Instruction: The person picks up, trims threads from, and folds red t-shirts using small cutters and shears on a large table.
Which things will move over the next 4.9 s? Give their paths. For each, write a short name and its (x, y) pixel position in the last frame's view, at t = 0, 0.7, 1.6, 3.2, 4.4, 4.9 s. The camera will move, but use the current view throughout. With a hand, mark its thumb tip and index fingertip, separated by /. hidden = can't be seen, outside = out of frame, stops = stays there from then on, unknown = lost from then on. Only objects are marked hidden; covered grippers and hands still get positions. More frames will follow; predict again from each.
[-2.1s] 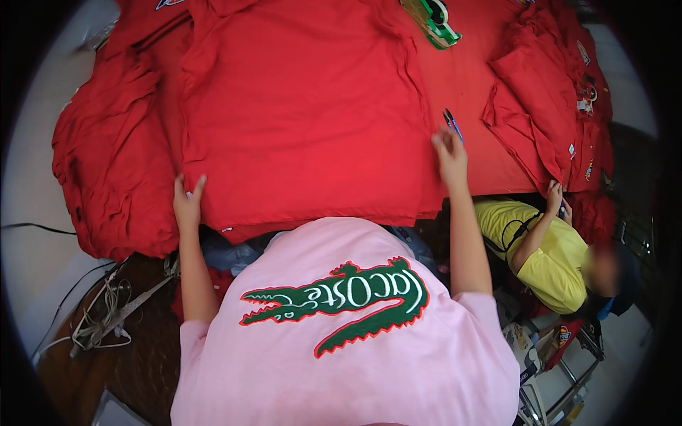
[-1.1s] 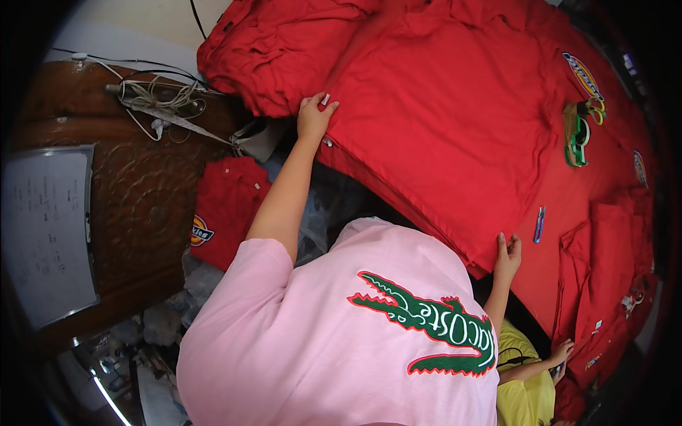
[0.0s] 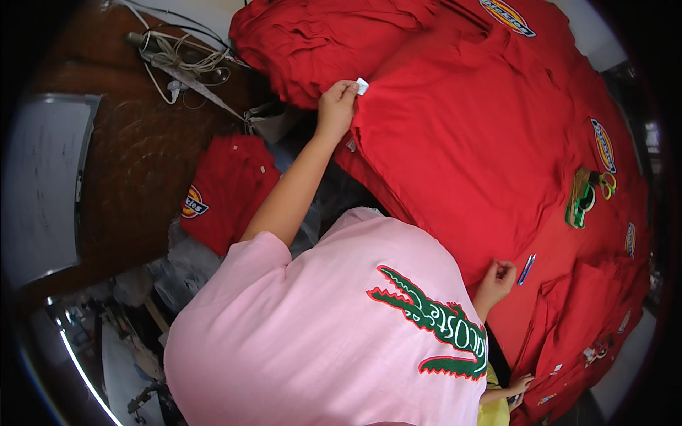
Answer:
red sleeveless Dickies shirt: (469, 144) (473, 145) (481, 137) (560, 152) hidden hidden
left hand: (359, 89)/(364, 91) (410, 170)/(406, 131) (409, 205)/(422, 186) (522, 110)/(528, 131) unknown
right hand: (494, 261)/(499, 264) (451, 247)/(456, 240) (476, 243)/(472, 241) (629, 244)/(638, 176) unknown

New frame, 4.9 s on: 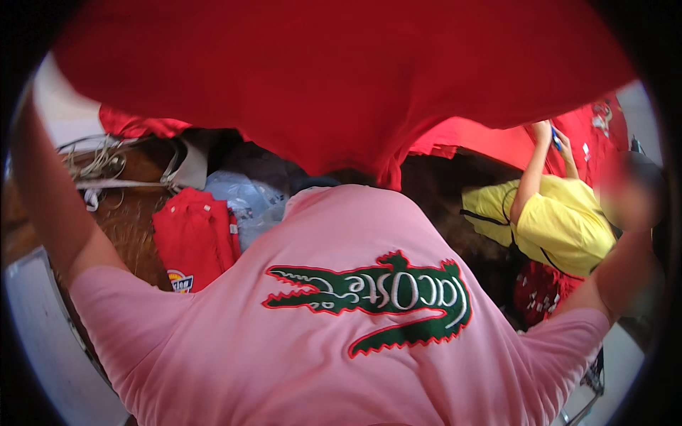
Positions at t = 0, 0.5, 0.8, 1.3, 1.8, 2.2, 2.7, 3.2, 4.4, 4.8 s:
red sleeveless Dickies shirt: hidden outside (333, 70) (341, 75) (335, 66) (337, 85) (346, 88) (344, 88) (350, 53) (328, 28)
small blue thread snips: (477, 92) (477, 92) (477, 92) (477, 92) (477, 92) (477, 92) (483, 94) (396, 22) hidden outside

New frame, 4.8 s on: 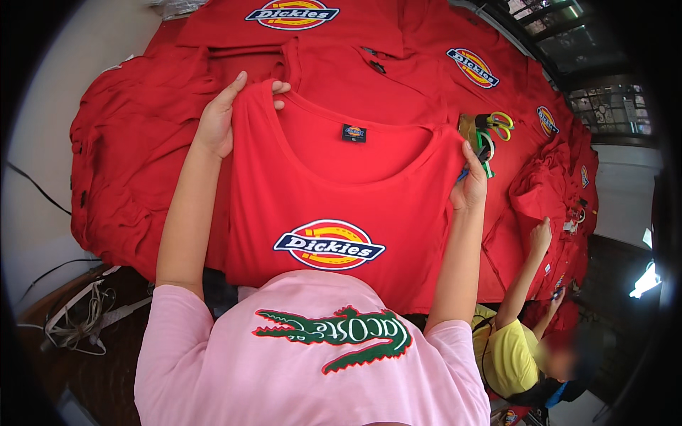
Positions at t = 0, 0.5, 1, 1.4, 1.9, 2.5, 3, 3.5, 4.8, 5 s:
red sleeveless Dickies shirt: (332, 234) (333, 233) (338, 234) (340, 236) (338, 250) (322, 267) (323, 263) (326, 262) (337, 264) (342, 258)
small blue thread snips: (465, 171) (456, 164) (437, 157) (439, 166) (416, 208) (405, 214) (424, 215) (419, 219) (421, 202) (417, 192)
left hand: (238, 74)/(274, 83) (257, 88)/(275, 101) (403, 139)/(399, 141) (394, 136)/(399, 138) (386, 186)/(396, 181) (377, 201)/(390, 198) (370, 194)/(374, 201) (371, 195)/(375, 198) (387, 196)/(389, 201) (387, 189)/(394, 193)
right hand: (467, 144)/(464, 136) (449, 150)/(444, 143) (433, 141)/(421, 138) (431, 161)/(437, 166) (405, 201)/(409, 201) (399, 209)/(400, 209) (410, 200)/(415, 217) (402, 207)/(409, 209) (398, 196)/(402, 204) (396, 188)/(399, 197)

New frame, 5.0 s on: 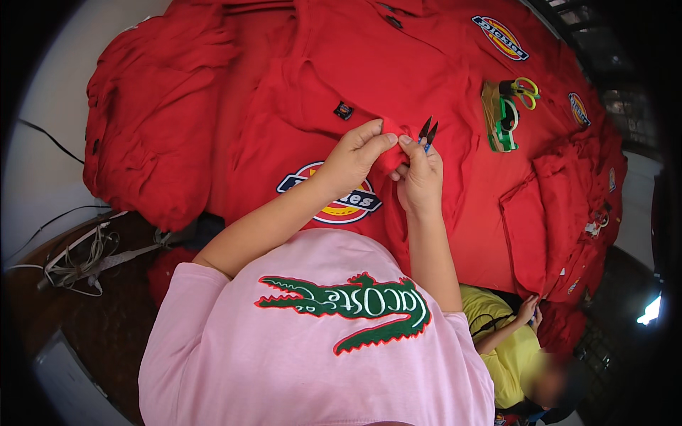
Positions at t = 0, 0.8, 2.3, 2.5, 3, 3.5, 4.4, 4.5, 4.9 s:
red sleeveless Dickies shirt: (339, 204) (345, 198) (341, 187) (335, 191) (336, 190) (337, 196) (333, 211) (332, 206) (337, 205)
small blue thread snips: (425, 140) (423, 131) (470, 116) (483, 120) (461, 117) (436, 115) hidden hidden hidden
left hand: (392, 134)/(401, 140) (389, 120)/(395, 129) (380, 81)/(384, 66) (287, 62)/(272, 58) (268, 52)/(272, 54) (256, 49)/(264, 48) (232, 167)/(227, 168) (229, 164)/(225, 163) (250, 180)/(244, 170)
right hand: (404, 135)/(406, 145) (398, 128)/(405, 140) (462, 106)/(458, 113) (476, 108)/(468, 110) (402, 121)/(400, 111) (429, 110)/(422, 101) (444, 219)/(450, 229) (447, 214)/(451, 223) (448, 220)/(446, 221)

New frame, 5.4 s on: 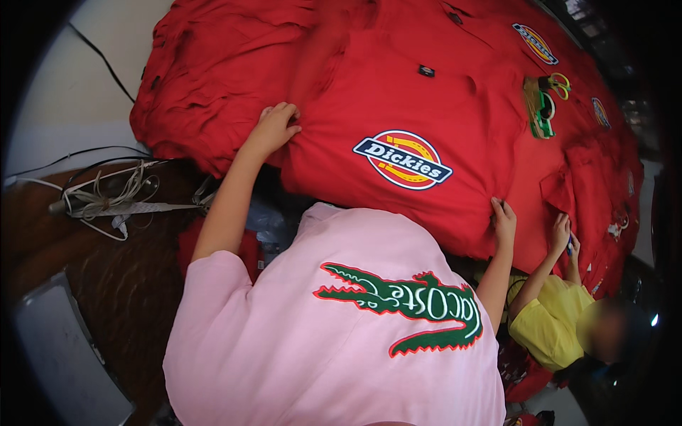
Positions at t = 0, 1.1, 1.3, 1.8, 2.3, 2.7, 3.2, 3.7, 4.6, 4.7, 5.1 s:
red sleeveless Dickies shirt: (396, 176) (398, 173) (397, 172) (424, 143) (430, 128) (425, 129) (438, 116) (438, 107) (456, 108) (458, 108) (442, 101)
small blue thread snips: hidden (501, 205) (498, 204) (583, 195) (535, 164) (504, 208) (543, 183) (509, 204) (533, 215) (532, 216) (524, 198)
left hand: (300, 127)/(294, 116) (303, 133)/(300, 135) (302, 132)/(302, 135) (253, 46)/(268, 38) (342, 71)/(337, 57) (341, 94)/(329, 79) (333, 18)/(322, 16) (325, 122)/(333, 110) (332, 79)/(342, 71) (334, 76)/(344, 69) (326, 78)/(342, 71)
right hand: (494, 200)/(492, 201) (491, 196)/(491, 202) (485, 198)/(486, 202) (568, 178)/(567, 172) (525, 151)/(530, 149) (493, 196)/(495, 203) (532, 167)/(532, 172) (498, 206)/(498, 193) (527, 196)/(531, 188) (525, 198)/(530, 189) (507, 189)/(517, 181)

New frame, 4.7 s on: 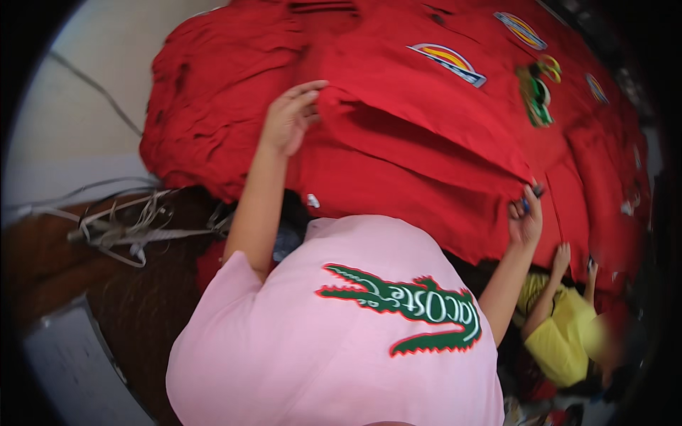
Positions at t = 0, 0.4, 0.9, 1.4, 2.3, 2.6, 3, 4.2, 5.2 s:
red sleeveless Dickies shirt: (432, 101) (417, 98) (407, 108) (399, 143) (402, 143) (405, 130) (407, 138) (400, 162) (404, 160)
small blue thread snips: (531, 198) (519, 182) (541, 206) hidden hidden hidden hidden (519, 200) hidden
left hand: (303, 93)/(313, 84) (296, 96)/(310, 86) (243, 118)/(233, 102) (268, 219)/(263, 221) (303, 203)/(296, 203) (292, 229)/(287, 227) (282, 190)/(274, 187) (290, 143)/(286, 142) (297, 157)/(293, 143)
right hand: (520, 181)/(524, 171) (500, 175)/(510, 165) (531, 203)/(540, 184) (494, 274)/(499, 256) (482, 266)/(484, 252) (480, 265)/(481, 253) (497, 243)/(497, 240) (512, 203)/(520, 197) (492, 167)/(496, 166)

